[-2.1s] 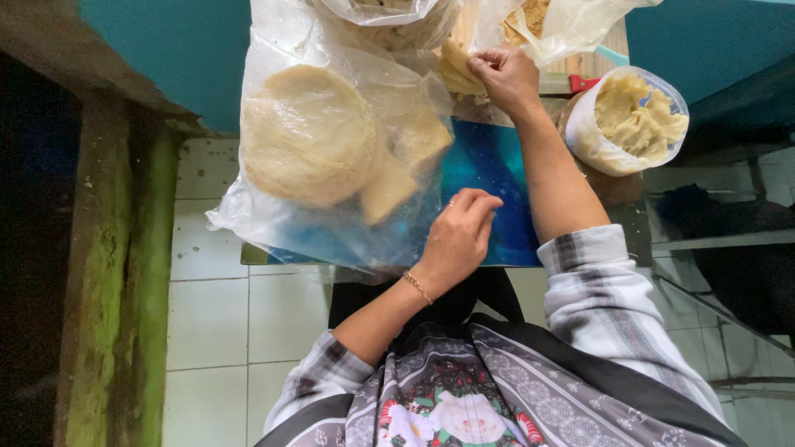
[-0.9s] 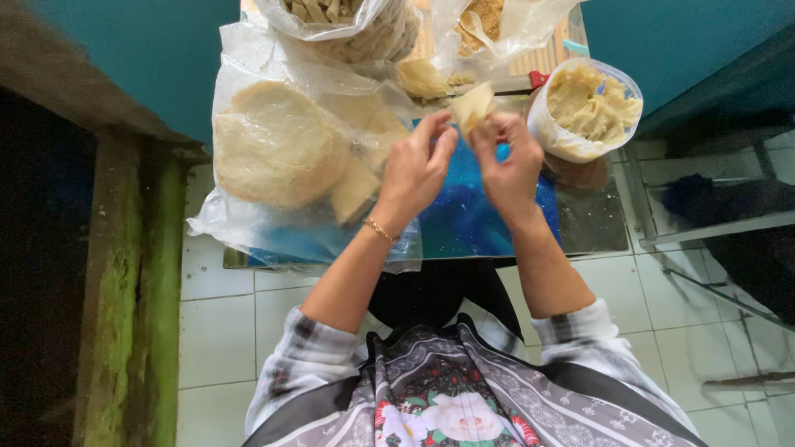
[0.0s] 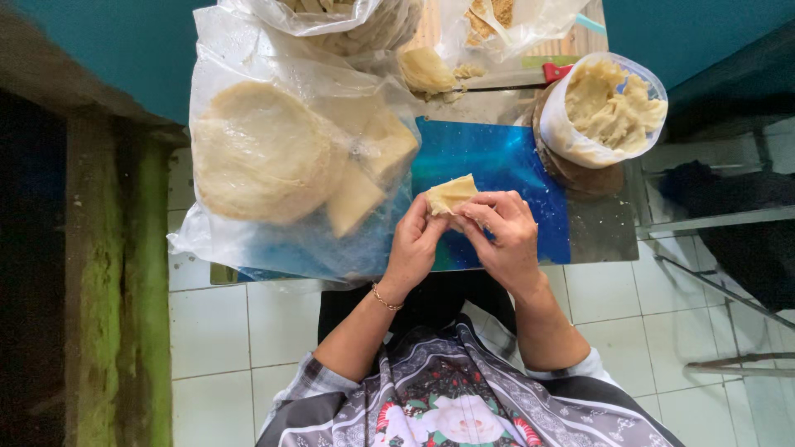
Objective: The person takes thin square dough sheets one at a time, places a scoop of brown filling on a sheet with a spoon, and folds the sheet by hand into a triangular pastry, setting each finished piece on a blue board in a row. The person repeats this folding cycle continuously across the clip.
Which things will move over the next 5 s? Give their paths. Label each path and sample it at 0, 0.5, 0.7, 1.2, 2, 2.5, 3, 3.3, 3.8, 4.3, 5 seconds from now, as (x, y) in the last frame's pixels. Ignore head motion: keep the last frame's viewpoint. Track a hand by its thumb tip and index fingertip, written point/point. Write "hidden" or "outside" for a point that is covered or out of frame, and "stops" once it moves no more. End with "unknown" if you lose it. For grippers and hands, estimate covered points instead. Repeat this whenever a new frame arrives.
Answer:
left hand: (446, 211)/(453, 194) (447, 221)/(449, 201) (448, 220)/(450, 199) (447, 220)/(449, 198) (448, 218)/(448, 195) (451, 221)/(450, 197) (450, 222)/(451, 199) (444, 221)/(452, 202) (437, 216)/(442, 210) (445, 219)/(453, 207) (458, 225)/(456, 208)
right hand: (459, 219)/(461, 209) (455, 228)/(459, 215) (456, 229)/(462, 214) (460, 221)/(461, 212) (464, 219)/(466, 211) (470, 218)/(472, 207) (459, 228)/(464, 216) (458, 226)/(463, 214) (450, 233)/(466, 213) (453, 231)/(466, 216) (467, 231)/(470, 222)

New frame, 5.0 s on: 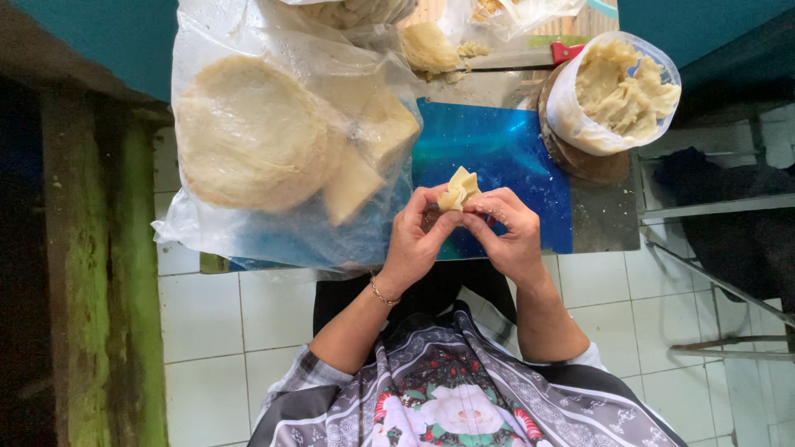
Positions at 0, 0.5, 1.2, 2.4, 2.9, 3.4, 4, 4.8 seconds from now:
small stack of square dough sheets, down to one sheet: (457, 191) (462, 196) (460, 196) (450, 201) (448, 200) stops
left hand: (457, 212)/(455, 195) (453, 211)/(459, 208) (464, 217)/(458, 200) (451, 215)/(443, 210) (449, 213)/(440, 210) (450, 214)/(441, 211) (448, 215)/(439, 212) (443, 214)/(433, 211)
right hand: (466, 218)/(470, 209) (467, 214)/(473, 207) (470, 215)/(472, 209) (501, 198)/(504, 189) (503, 194)/(505, 187) (503, 193)/(505, 186) (502, 194)/(504, 190) (507, 194)/(510, 187)

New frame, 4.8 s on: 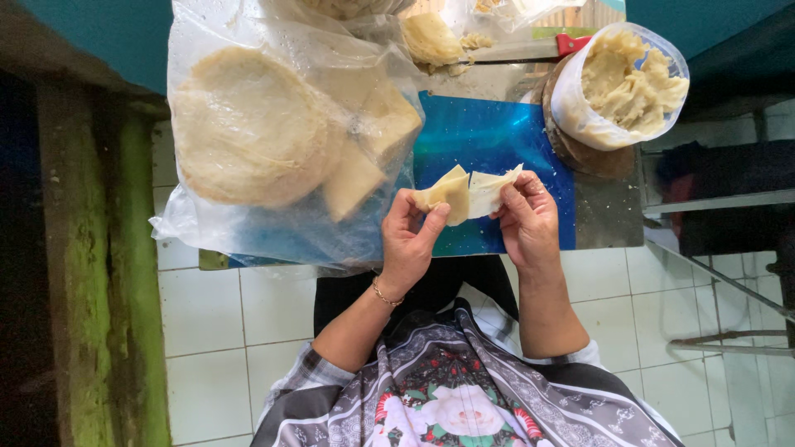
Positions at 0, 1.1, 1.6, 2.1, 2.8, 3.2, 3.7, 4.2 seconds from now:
thin square dough sheet: (492, 191) (456, 121) (452, 120) (461, 119) stops
thin square dough sheet: hidden hidden hidden hidden hidden hidden (472, 198) (527, 130)
right hand: (509, 189)/(512, 182) (457, 148)/(468, 125) (457, 140)/(459, 129) (459, 212)/(477, 202) (453, 218)/(462, 204) (459, 222)/(467, 210) (489, 194)/(486, 185) (536, 128)/(539, 120)

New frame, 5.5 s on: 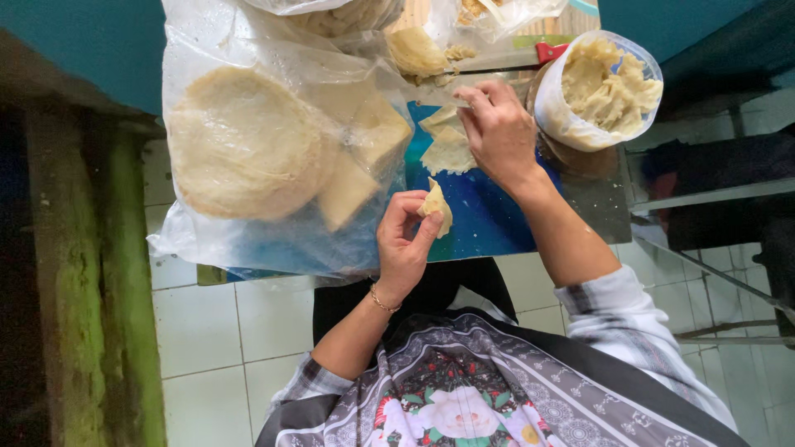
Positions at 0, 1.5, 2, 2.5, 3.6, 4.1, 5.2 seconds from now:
small stack of square dough sheets, down to one sheet: (436, 207) (442, 211) (430, 212) (433, 212) (434, 228) (434, 225) (466, 225)
thin square dough sheet: hidden (470, 205) (460, 162) (449, 175) stops
thin square dough sheet: hidden hidden hidden hidden (451, 204) (492, 180) (460, 206)
left hand: (439, 215)/(432, 210) (439, 216)/(435, 216) (430, 219)/(424, 218) (436, 219)/(429, 217) (430, 223)/(427, 227) (431, 220)/(426, 225) (447, 238)/(437, 243)
right hand: (459, 114)/(458, 102) (467, 216)/(464, 203) (462, 189)/(462, 174) (459, 198)/(453, 180) (459, 220)/(453, 209) (502, 173)/(504, 164) (464, 233)/(471, 210)

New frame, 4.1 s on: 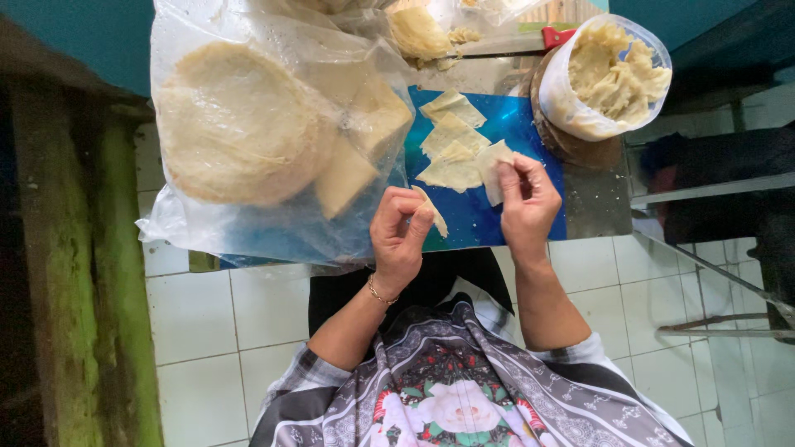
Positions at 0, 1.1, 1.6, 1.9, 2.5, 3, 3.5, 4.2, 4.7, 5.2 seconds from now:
small stack of square dough sheets, down to one sheet: (434, 214) (468, 214) (460, 219) (471, 222) stops
thin square dough sheet: (494, 168) (465, 195) stops
left hand: (430, 209)/(425, 214) (446, 227)/(436, 232) (434, 225)/(422, 208) (432, 223)/(431, 217) (432, 222)/(431, 222) (441, 226)/(434, 221) (435, 223)/(435, 218) (445, 228)/(443, 220) (449, 205)/(438, 208) (430, 202)/(433, 194)
right hand: (503, 162)/(505, 154) (463, 223)/(471, 199) (461, 214)/(467, 199) (562, 160)/(597, 120) (599, 139)/(616, 127) (570, 134)/(587, 123) (580, 142)/(586, 121) (489, 161)/(448, 153) (497, 144)/(442, 141) (486, 141)/(436, 135)

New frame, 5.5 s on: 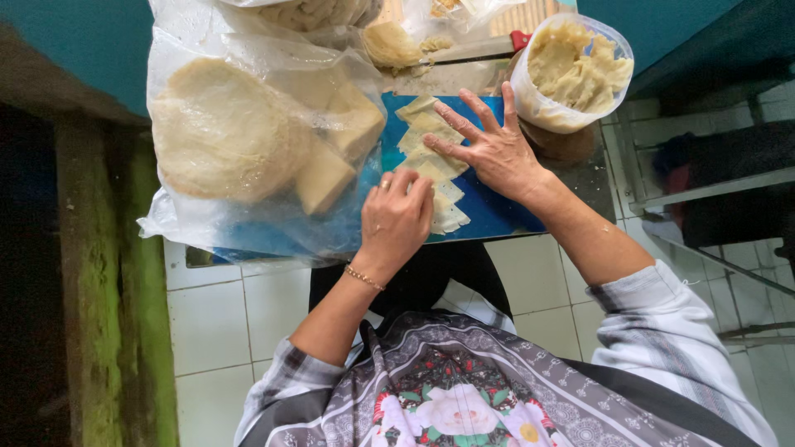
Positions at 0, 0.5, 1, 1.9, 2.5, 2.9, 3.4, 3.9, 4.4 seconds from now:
left hand: (428, 194)/(427, 188) (426, 158)/(422, 152) (433, 157)/(422, 141) (423, 152)/(419, 144) (426, 152)/(421, 154) (428, 155)/(424, 148) (420, 194)/(413, 193) (427, 183)/(416, 184) (425, 133)/(423, 127)
right hand: (475, 143)/(426, 138) (507, 124)/(515, 93) (562, 126)/(585, 111) (456, 216)/(451, 205) (471, 221)/(465, 210) (473, 198)/(462, 174) (478, 197)/(468, 178) (495, 161)/(478, 143) (459, 93)/(449, 74)

